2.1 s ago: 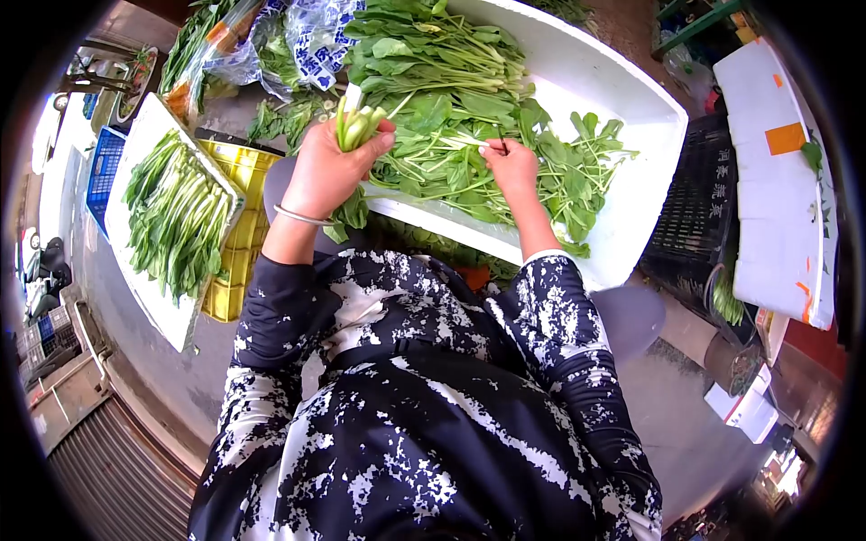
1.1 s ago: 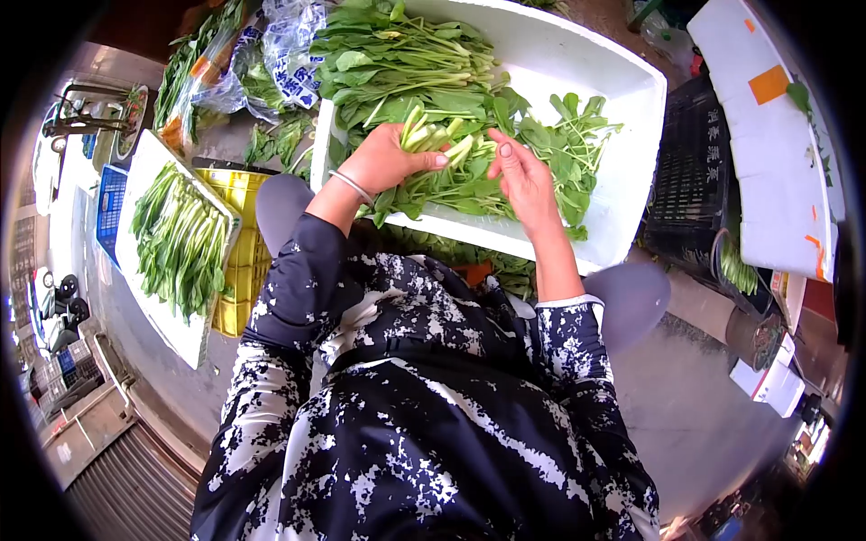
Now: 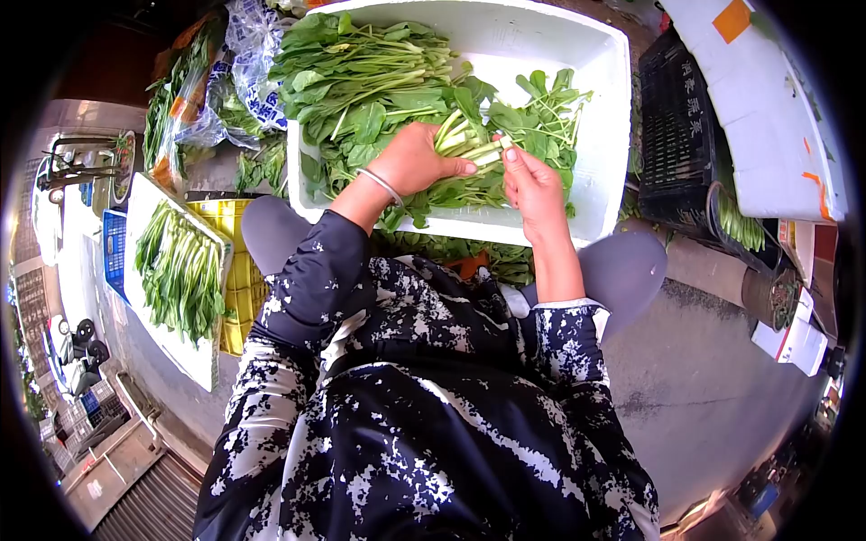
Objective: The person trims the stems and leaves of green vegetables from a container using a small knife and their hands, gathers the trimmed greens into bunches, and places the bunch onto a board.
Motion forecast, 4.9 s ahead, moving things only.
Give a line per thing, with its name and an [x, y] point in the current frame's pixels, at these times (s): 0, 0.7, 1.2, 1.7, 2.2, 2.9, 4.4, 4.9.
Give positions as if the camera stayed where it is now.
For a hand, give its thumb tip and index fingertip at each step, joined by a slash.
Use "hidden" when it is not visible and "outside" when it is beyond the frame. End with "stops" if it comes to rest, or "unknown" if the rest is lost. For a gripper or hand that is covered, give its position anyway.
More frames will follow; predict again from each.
bunch of leafy greens: [453, 149] [447, 119] [430, 125] [236, 215] [276, 229] [441, 195] [437, 203] [409, 201]
small knife with orange handle: [503, 141] [605, 157] [617, 148] hidden hidden [536, 167] [503, 164] hidden
left hand: [474, 173]/[460, 156] [481, 121]/[466, 113] [467, 118]/[467, 100] [219, 174]/[218, 161] [267, 189]/[271, 176] [475, 165]/[468, 155] [470, 193]/[466, 172] [438, 176]/[435, 164]
right hand: [508, 151]/[496, 142] [572, 154]/[581, 152] [580, 136]/[589, 144] [435, 187]/[433, 188] [462, 186]/[467, 186] [511, 161]/[503, 158] [498, 181]/[489, 163] [555, 158]/[574, 145]

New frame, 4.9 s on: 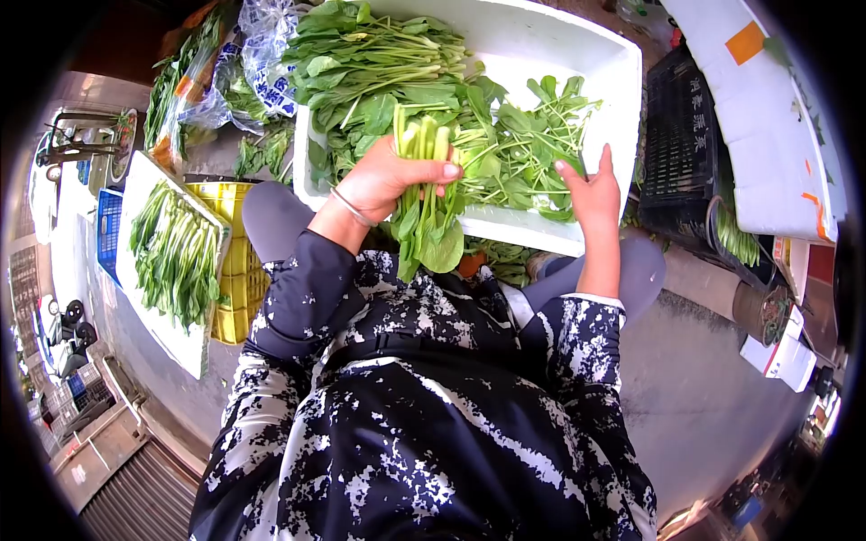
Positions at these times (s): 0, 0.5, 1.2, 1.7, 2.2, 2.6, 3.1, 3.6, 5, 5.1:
bunch of leafy greens: [425, 192] [427, 228] [422, 250] [353, 234] [292, 251] [248, 252] [263, 232] [262, 227] [296, 215] [299, 215]
small knife with orange handle: hidden hidden hidden hidden hidden hidden [441, 141] hidden [445, 98] [452, 104]
left hand: [457, 170]/[453, 158] [463, 214]/[466, 202] [460, 222]/[469, 212] [290, 177]/[379, 177] [297, 234]/[321, 206] [229, 225]/[246, 209] [241, 204]/[249, 195] [233, 191]/[243, 182] [289, 175]/[303, 164] [294, 171]/[308, 161]
right hand: [565, 163]/[584, 151] [447, 191]/[454, 155] [446, 193]/[447, 176] [347, 184]/[358, 171] [327, 155]/[337, 156] [342, 184]/[352, 187] [426, 128]/[418, 138] [436, 219]/[442, 217] [429, 67]/[432, 73] [437, 74]/[440, 78]

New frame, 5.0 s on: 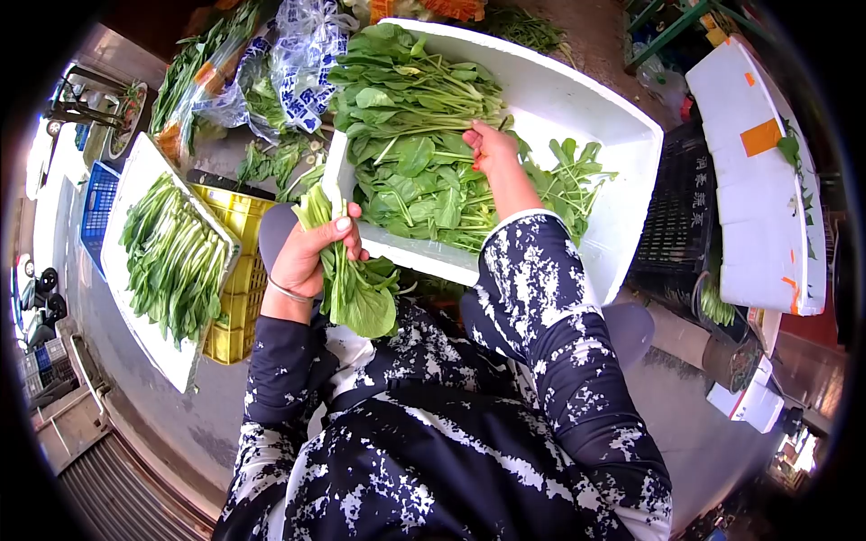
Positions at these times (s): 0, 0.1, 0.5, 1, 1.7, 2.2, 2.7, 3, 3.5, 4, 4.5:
bunch of leafy greens: [346, 264] [348, 264] [381, 244] [533, 239] [561, 200] [561, 194] [548, 212] [547, 220] [543, 220] stops
small knife with orange handle: [480, 151] [488, 160] [580, 205] [627, 235] [603, 239] [613, 223] [622, 210] [626, 203] [596, 212] [597, 213] hidden
single leafy green stalk: [430, 128] [435, 132] [489, 199] [558, 273] hidden hidden hidden hidden hidden hidden hidden
left hand: [345, 221]/[357, 209] [350, 217]/[362, 207] [413, 221]/[411, 209] [570, 252]/[567, 227] [568, 215]/[567, 190] [568, 212]/[570, 187] [570, 221]/[561, 201] [573, 218]/[566, 194] [568, 224]/[565, 203] [566, 233]/[570, 211] [564, 225]/[564, 200]
right hand: [472, 118]/[473, 124] [480, 127]/[480, 131] [557, 193]/[556, 183] [608, 237]/[606, 222] [614, 212]/[592, 188] [607, 214]/[590, 200] [608, 204]/[603, 194] [616, 195]/[631, 190] [602, 225]/[590, 193] [600, 225]/[587, 203] [578, 198]/[577, 179]

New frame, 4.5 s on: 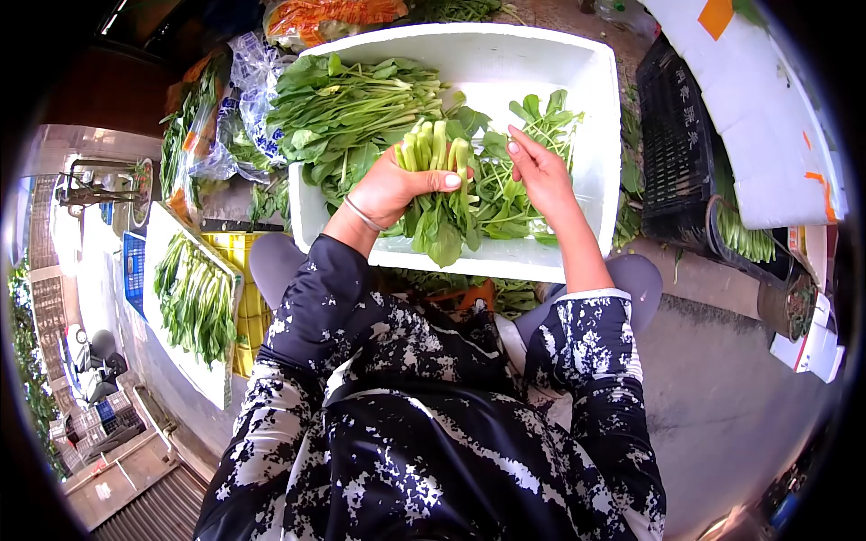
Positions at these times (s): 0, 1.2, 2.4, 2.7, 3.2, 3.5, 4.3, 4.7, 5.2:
bunch of leafy greens: [437, 189] [332, 194] [285, 254] [297, 244] [353, 207] [344, 212] [349, 234] [358, 240] [370, 234]
small knife with orange handle: hidden [469, 216] [447, 142] [454, 155] [437, 185] [453, 187] [384, 206] [405, 202] [401, 211]
single leafy green stalk: hidden hidden [383, 149] [388, 178] [384, 190] hidden hidden hidden hidden
left hand: [459, 179]/[462, 153] [289, 167]/[298, 149] [262, 221]/[275, 202] [311, 222]/[308, 211] [378, 212]/[371, 188] [354, 192]/[354, 179] [367, 230]/[373, 204] [375, 240]/[382, 211] [394, 230]/[394, 210]
right hand: [505, 147]/[509, 129] [441, 214]/[436, 213] [423, 132]/[425, 132] [425, 148]/[427, 142] [394, 197]/[397, 184] [406, 206]/[410, 195] [381, 219]/[376, 188] [409, 213]/[404, 191] [398, 232]/[400, 192]

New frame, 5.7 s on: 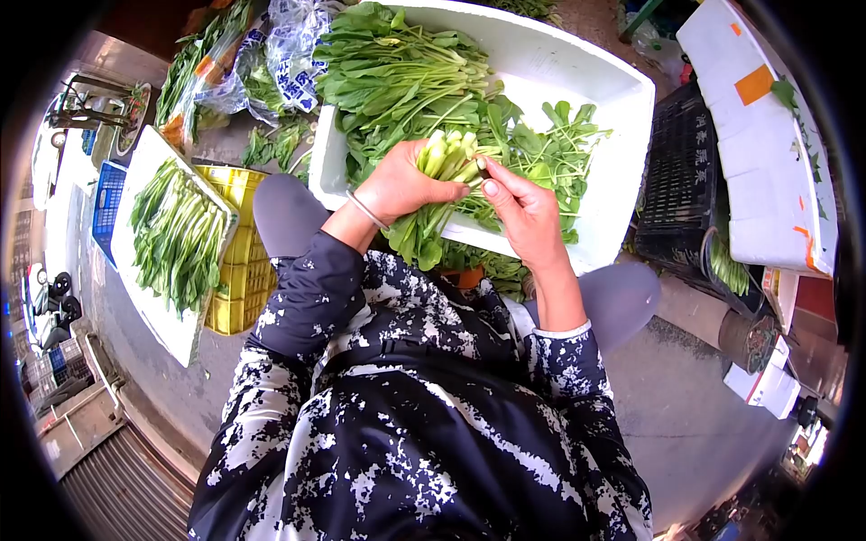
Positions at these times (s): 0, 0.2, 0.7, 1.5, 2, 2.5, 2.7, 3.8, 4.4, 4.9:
bunch of leafy greens: [436, 192] [437, 194] [447, 191] [454, 199] [411, 181] [361, 172] [409, 161] [407, 183] [359, 178] [362, 188]
small knife with orange handle: [484, 172] [487, 174] [523, 223] [541, 190] [504, 124] [485, 117] [500, 152] [482, 87] [470, 72] [526, 94]
single leafy green stalk: hidden hidden hidden hidden hidden [432, 116] [464, 137] hidden hidden hidden
left hand: [466, 193]/[470, 167] [469, 195]/[471, 168] [472, 194]/[472, 169] [483, 204]/[483, 180] [444, 181]/[445, 156] [387, 162]/[386, 147] [438, 165]/[436, 139] [435, 177]/[433, 162] [380, 162]/[379, 152] [386, 173]/[384, 161]
right hand: [485, 187]/[481, 163] [488, 183]/[487, 161] [536, 169]/[525, 146] [505, 180]/[510, 167] [474, 114]/[470, 124] [456, 108]/[460, 112] [459, 153]/[466, 150] [458, 92]/[475, 90] [458, 83]/[465, 76] [504, 91]/[503, 99]

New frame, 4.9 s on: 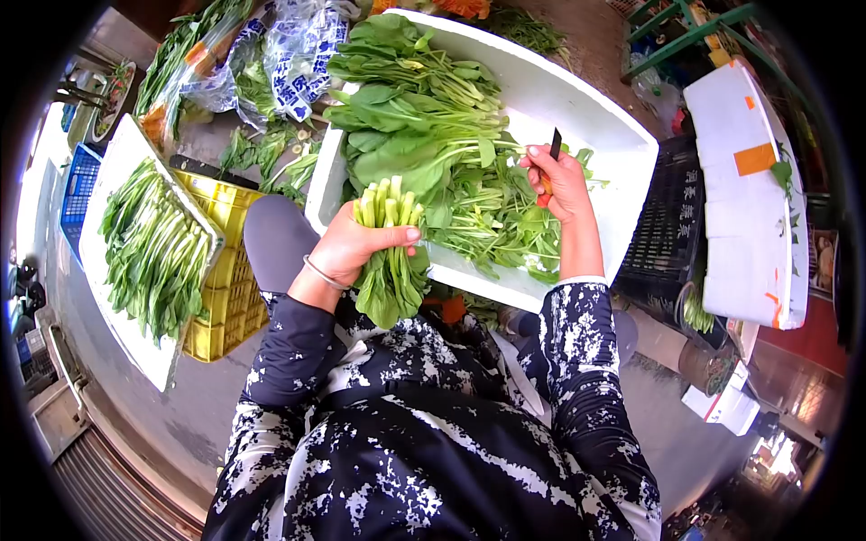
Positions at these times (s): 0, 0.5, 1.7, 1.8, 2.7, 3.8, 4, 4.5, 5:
bunch of leafy greens: [388, 246] [403, 270] [527, 272] [531, 273] [545, 252] [544, 252] [543, 252] [536, 256] [521, 259]
small knife with orange handle: [552, 156] hidden [586, 249] [592, 249] [602, 246] [593, 243] [594, 239] [599, 230] [603, 222]
single leafy green stalk: [467, 149] [483, 193] [574, 219] [578, 225] [585, 218] [579, 217] [575, 219] [587, 227] [583, 222]
left hand: [417, 235]/[413, 218] [433, 257]/[428, 238] [552, 268]/[548, 243] [555, 267]/[551, 244] [558, 260]/[553, 245] [557, 265]/[552, 247] [551, 265]/[546, 249] [555, 260]/[550, 240] [546, 248]/[540, 220]
right hand: [532, 149]/[527, 155] [541, 168]/[542, 172] [570, 238]/[563, 225] [574, 237]/[573, 238] [596, 227]/[582, 224] [580, 228]/[573, 212] [575, 226]/[576, 213] [590, 228]/[595, 222] [592, 211]/[614, 223]

